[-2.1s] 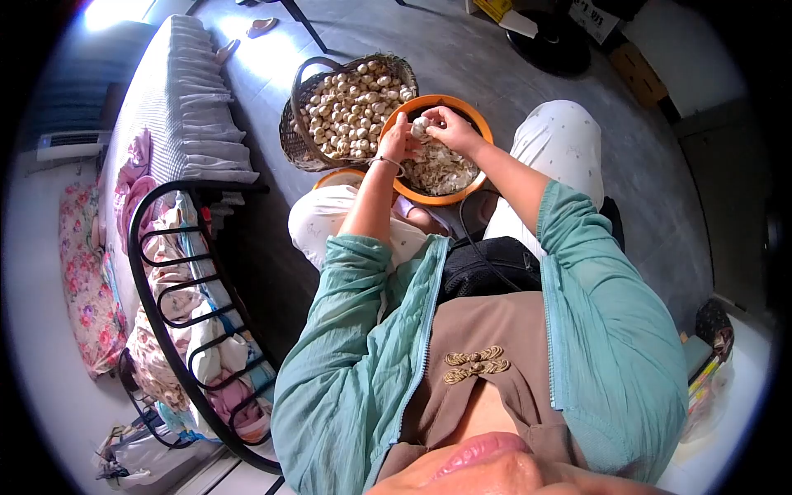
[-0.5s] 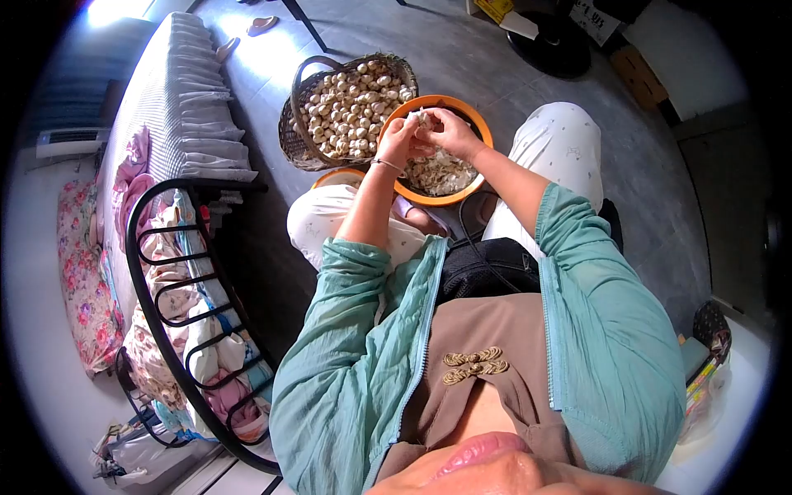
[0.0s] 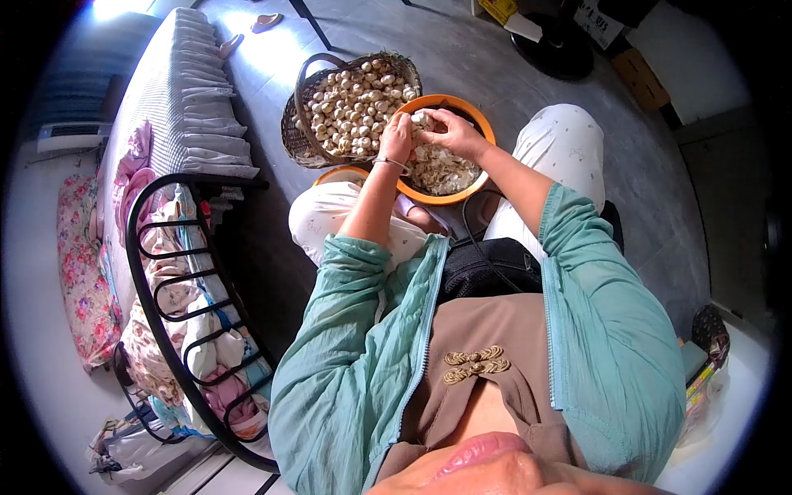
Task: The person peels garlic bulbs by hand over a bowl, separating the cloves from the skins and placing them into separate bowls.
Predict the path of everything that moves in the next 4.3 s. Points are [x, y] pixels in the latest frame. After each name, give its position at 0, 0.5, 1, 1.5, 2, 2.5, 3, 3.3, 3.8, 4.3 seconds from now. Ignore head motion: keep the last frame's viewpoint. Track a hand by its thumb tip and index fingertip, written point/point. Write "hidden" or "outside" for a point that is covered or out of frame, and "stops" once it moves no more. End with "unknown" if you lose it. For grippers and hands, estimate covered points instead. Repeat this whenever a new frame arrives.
left hand: [405, 110]/[414, 114] [416, 112]/[421, 118] [409, 117]/[418, 119] [423, 118]/[426, 121] [421, 119]/[429, 120] [424, 124]/[426, 119] [425, 124]/[426, 118] [424, 122]/[426, 122] [415, 117]/[426, 114] [407, 112]/[411, 103]
right hand: [422, 132]/[418, 111] [423, 135]/[414, 111] [421, 131]/[416, 111] [427, 130]/[421, 108] [427, 127]/[421, 108] [425, 133]/[419, 112] [427, 133]/[419, 114] [426, 133]/[418, 114] [441, 106]/[428, 99] [430, 108]/[430, 111]

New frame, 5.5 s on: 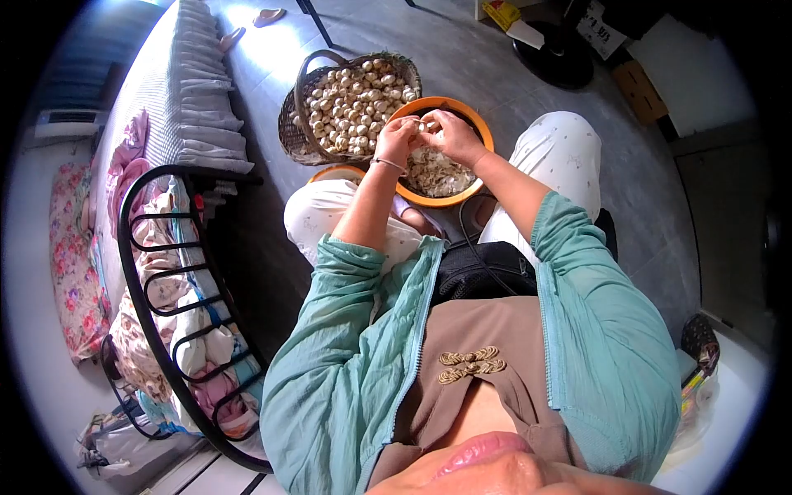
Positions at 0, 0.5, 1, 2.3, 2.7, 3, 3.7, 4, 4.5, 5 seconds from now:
left hand: [412, 117]/[418, 114] [417, 119]/[422, 115] [415, 123]/[423, 118] [413, 116]/[416, 130] [412, 116]/[422, 130] [413, 115]/[420, 132] [398, 114]/[424, 118] [405, 119]/[422, 115] [412, 120]/[429, 122] [429, 116]/[433, 134]
right hand: [421, 130]/[425, 118] [426, 127]/[427, 118] [431, 123]/[429, 122] [423, 118]/[422, 119] [425, 117]/[421, 121] [436, 107]/[425, 113] [426, 118]/[420, 116] [415, 132]/[407, 123] [426, 129]/[428, 127] [433, 117]/[435, 117]

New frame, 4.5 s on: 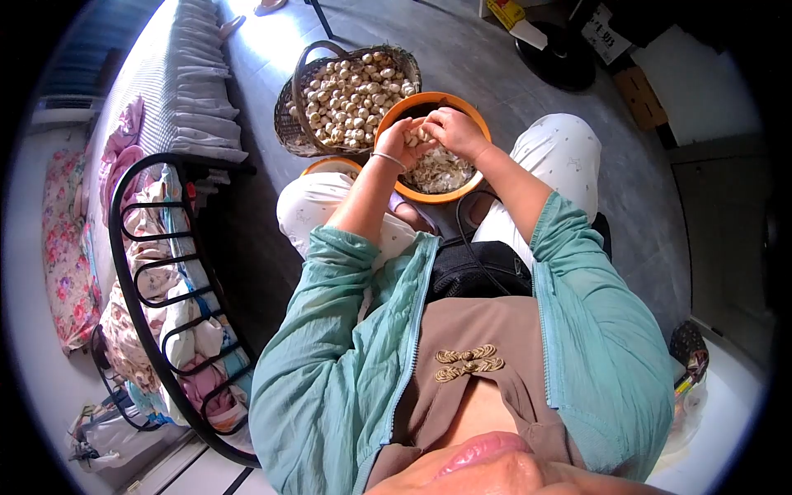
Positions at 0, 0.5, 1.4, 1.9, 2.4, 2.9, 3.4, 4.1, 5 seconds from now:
white garlic bulb: [423, 134] [431, 126] [439, 133] [437, 125] [432, 120] [426, 123] [428, 121] [435, 130] [435, 131]
left hand: [411, 115]/[428, 118] [429, 112]/[431, 130] [424, 112]/[433, 125] [421, 110]/[429, 121] [432, 120]/[432, 127] [418, 111]/[429, 122] stops
right hand: [425, 125]/[427, 123] [433, 112]/[434, 113] [435, 106]/[430, 118] [435, 106]/[430, 107] [430, 109]/[433, 115] [432, 116]/[422, 107] [424, 121]/[427, 120] [432, 108]/[423, 113] [423, 118]/[424, 124]

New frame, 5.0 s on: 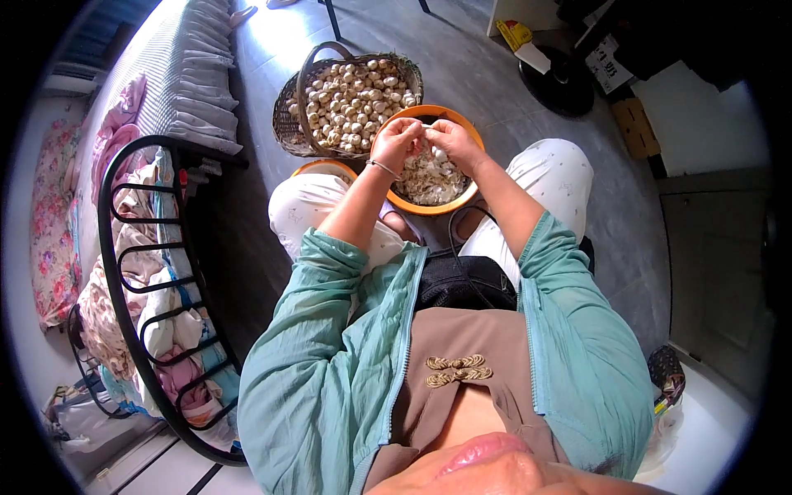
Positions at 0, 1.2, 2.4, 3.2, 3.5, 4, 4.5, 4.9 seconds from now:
white garlic bulb: [434, 144] [428, 132] [427, 129] [425, 130] [427, 119] [431, 118] [425, 119] [421, 124]
right hand: [424, 129]/[424, 136] [430, 119]/[431, 122] [426, 129]/[418, 115] [423, 134]/[413, 120] [427, 123]/[421, 110] [441, 110]/[433, 105] [426, 118]/[424, 107] [425, 126]/[420, 111]

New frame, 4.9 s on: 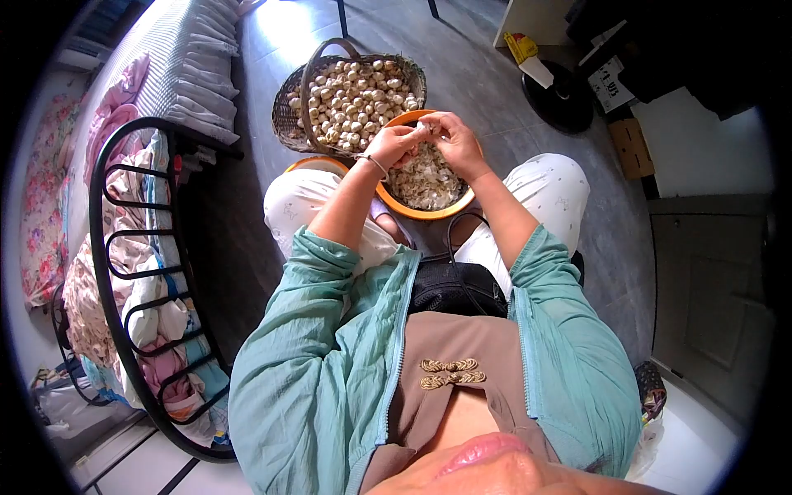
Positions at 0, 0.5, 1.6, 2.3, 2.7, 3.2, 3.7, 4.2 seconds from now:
left hand: [425, 127]/[421, 141] [418, 137]/[420, 145] [409, 122]/[412, 128] [420, 130]/[419, 142] [414, 133]/[418, 138] [410, 127]/[419, 128] [411, 123]/[416, 122] [424, 130]/[423, 137]

